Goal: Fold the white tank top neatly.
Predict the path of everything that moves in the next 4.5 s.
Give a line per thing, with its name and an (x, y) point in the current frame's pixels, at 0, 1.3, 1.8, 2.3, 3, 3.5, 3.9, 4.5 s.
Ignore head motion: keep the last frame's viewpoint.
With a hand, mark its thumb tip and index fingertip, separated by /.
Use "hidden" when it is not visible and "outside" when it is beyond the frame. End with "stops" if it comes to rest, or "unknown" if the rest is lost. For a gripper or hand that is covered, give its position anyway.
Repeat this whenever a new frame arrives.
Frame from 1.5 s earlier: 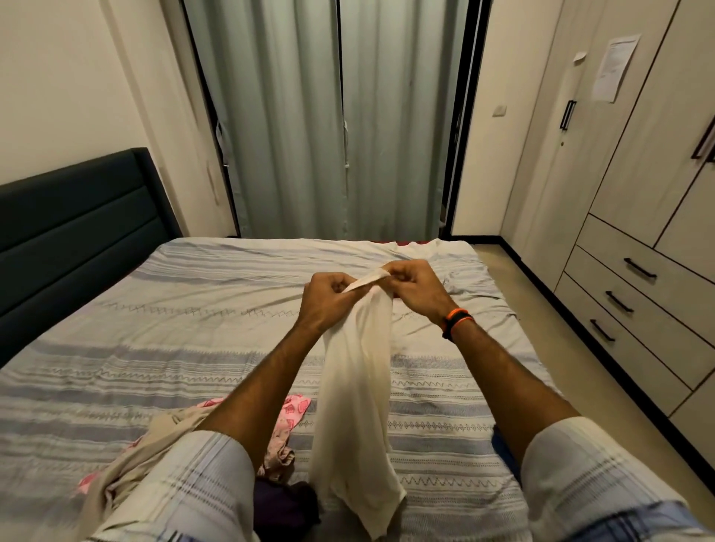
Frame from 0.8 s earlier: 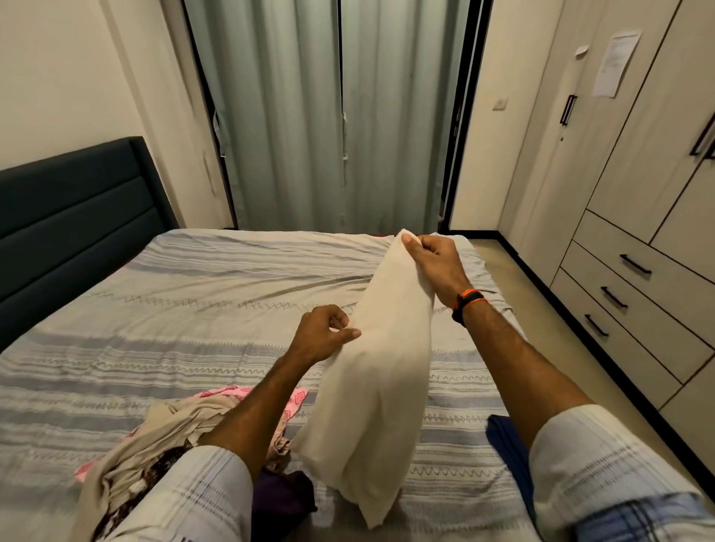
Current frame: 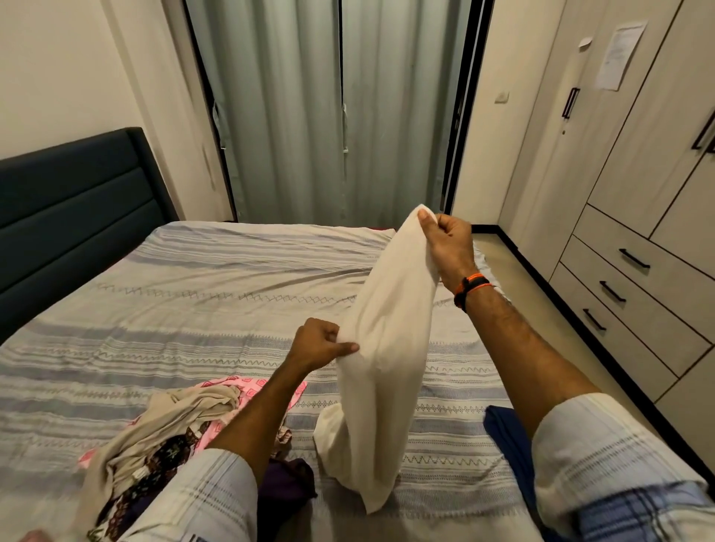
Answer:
white tank top: (385, 358) (384, 375) (383, 374) (386, 370) (375, 359) (376, 386) (372, 382) (368, 423)
left hand: (358, 348)/(345, 348) (308, 383)/(304, 380) (337, 364)/(333, 354) (364, 330)/(360, 331) (283, 346)/(278, 355) (326, 307)/(326, 310) (327, 302)/(328, 307) (345, 347)/(341, 354)
right hand: (421, 209)/(421, 238) (418, 280)/(430, 279) (407, 262)/(425, 261) (391, 280)/(401, 276) (435, 263)/(443, 262) (405, 296)/(426, 300) (421, 302)/(416, 304) (393, 343)/(388, 337)

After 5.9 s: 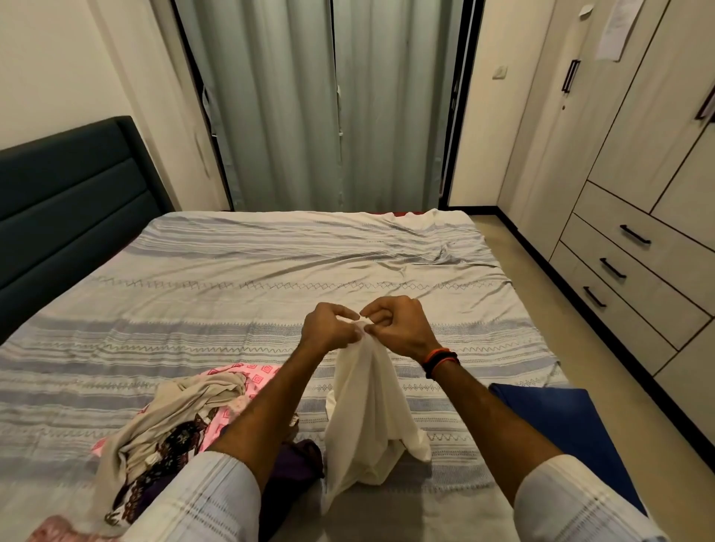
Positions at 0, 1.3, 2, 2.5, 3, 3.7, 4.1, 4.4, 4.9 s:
white tank top: (366, 413) (392, 348) (402, 360) (401, 357) (402, 364) (384, 368) (378, 371) (380, 366) (379, 244)
left hand: (360, 335)/(358, 323) (340, 298)/(322, 275) (374, 352)/(368, 345) (321, 347)/(329, 338) (301, 327)/(306, 314) (292, 286)/(284, 279) (287, 275)/(275, 286) (287, 263)/(289, 268) (267, 63)/(272, 76)
right hand: (367, 326)/(363, 316) (440, 204)/(433, 210) (431, 224)/(424, 225) (440, 235)/(433, 235) (456, 249)/(451, 249) (460, 257)/(455, 261) (456, 262)/(475, 277) (458, 253)/(458, 260) (510, 77)/(498, 97)

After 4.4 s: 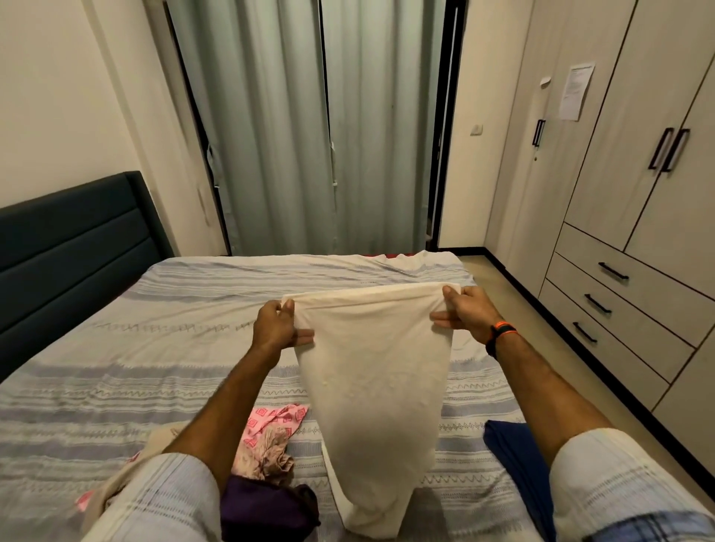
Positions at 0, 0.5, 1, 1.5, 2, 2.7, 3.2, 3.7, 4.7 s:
white tank top: (374, 397) (370, 281) (379, 239) (376, 279) (373, 281) (382, 310) (371, 426) (400, 539) outside
left hand: (288, 300)/(289, 305) (276, 137)/(280, 146) (260, 59)/(264, 75) (274, 139)/(278, 156) (301, 183)/(306, 191) (302, 292)/(308, 297) (299, 492)/(297, 501) outside outside
right hand: (442, 288)/(443, 295) (472, 144)/(465, 158) (491, 70)/(480, 83) (464, 143)/(461, 158) (439, 179)/(434, 189) (454, 288)/(451, 295) (465, 479)/(471, 495) outside outside

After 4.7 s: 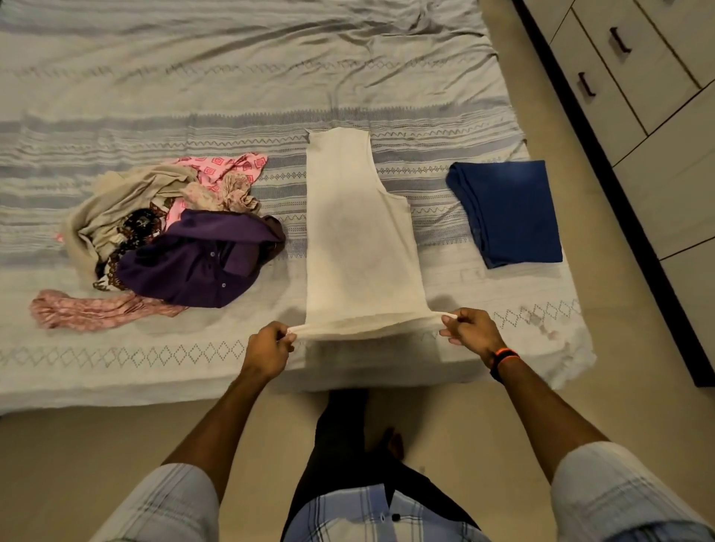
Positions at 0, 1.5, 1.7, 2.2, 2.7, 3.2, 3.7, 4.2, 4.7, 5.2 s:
white tank top: (360, 240) (352, 217) (354, 217) (364, 240) (375, 266) (368, 242) (365, 244) (365, 246) (376, 267) (374, 248)
left hand: (291, 335)/(291, 340) (323, 296)/(310, 301) (315, 296)/(311, 303) (307, 314)/(304, 315) (307, 332)/(315, 324) (308, 265)/(313, 263) (322, 249)/(307, 254) (335, 289)/(325, 299) (328, 303)/(323, 308) (319, 251)/(319, 253)
right hand: (444, 319)/(443, 321) (404, 281)/(409, 288) (410, 284)/(415, 286) (432, 305)/(442, 302) (460, 325)/(453, 315) (440, 256)/(437, 253) (417, 240)/(427, 243) (412, 278)/(418, 280) (436, 290)/(440, 290) (432, 238)/(436, 241)

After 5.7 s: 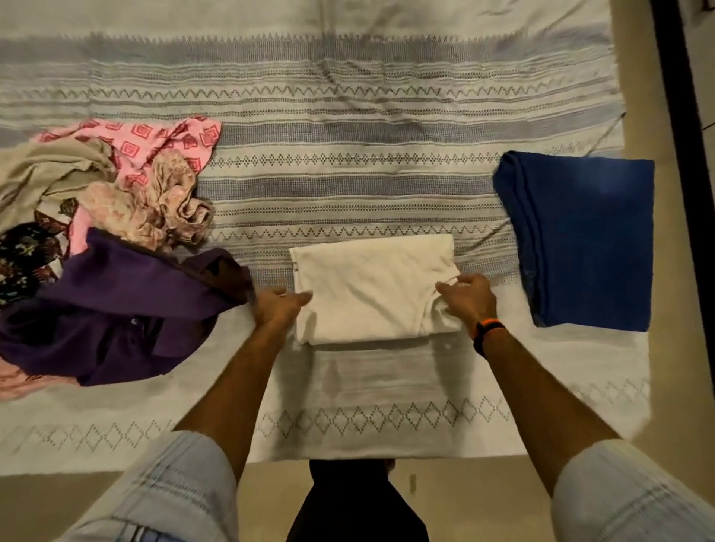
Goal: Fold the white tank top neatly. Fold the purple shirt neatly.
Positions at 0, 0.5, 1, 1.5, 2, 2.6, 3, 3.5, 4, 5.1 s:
white tank top: (375, 289) (372, 295) (375, 305) (422, 261) (502, 185) (507, 134) (523, 115) (547, 95) stops
left hand: (314, 292)/(294, 293) (336, 295)/(323, 292) (335, 303)/(323, 292) (402, 257)/(389, 245) (531, 141)/(507, 138) (518, 91)/(489, 97) (551, 96)/(524, 92) (552, 186)/(505, 173) (274, 407)/(252, 381) (12, 387)/(11, 378)
right hand: (434, 283)/(454, 281) (407, 282)/(422, 281) (417, 298)/(426, 284) (503, 255)/(506, 246) (630, 137)/(630, 129) (617, 96)/(641, 92) (636, 108)/(650, 98) (656, 173)/(663, 153) (406, 365)/(419, 328) (75, 363)/(80, 343)

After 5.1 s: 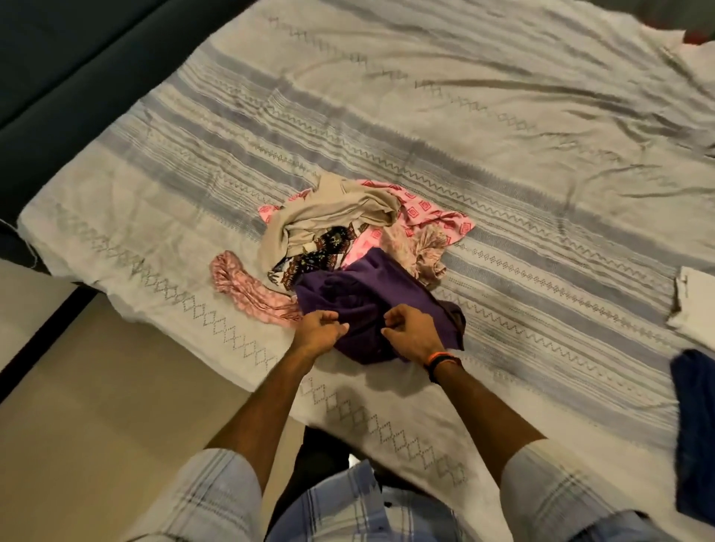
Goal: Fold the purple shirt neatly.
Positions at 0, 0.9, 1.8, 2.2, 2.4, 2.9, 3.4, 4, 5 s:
purple button-up shirt: (371, 304) (376, 300) (469, 270) (506, 231) (529, 258) (551, 266) (589, 219) (596, 294) (550, 290)
left hand: (347, 326)/(338, 319) (354, 312)/(346, 278) (577, 184)/(591, 179) (605, 108)/(569, 97) (636, 164)/(582, 86) outside outside outside outside
right hand: (386, 333)/(388, 322) (370, 273)/(376, 283) (579, 263)/(598, 220) outside/(701, 173) outside outside outside outside outside

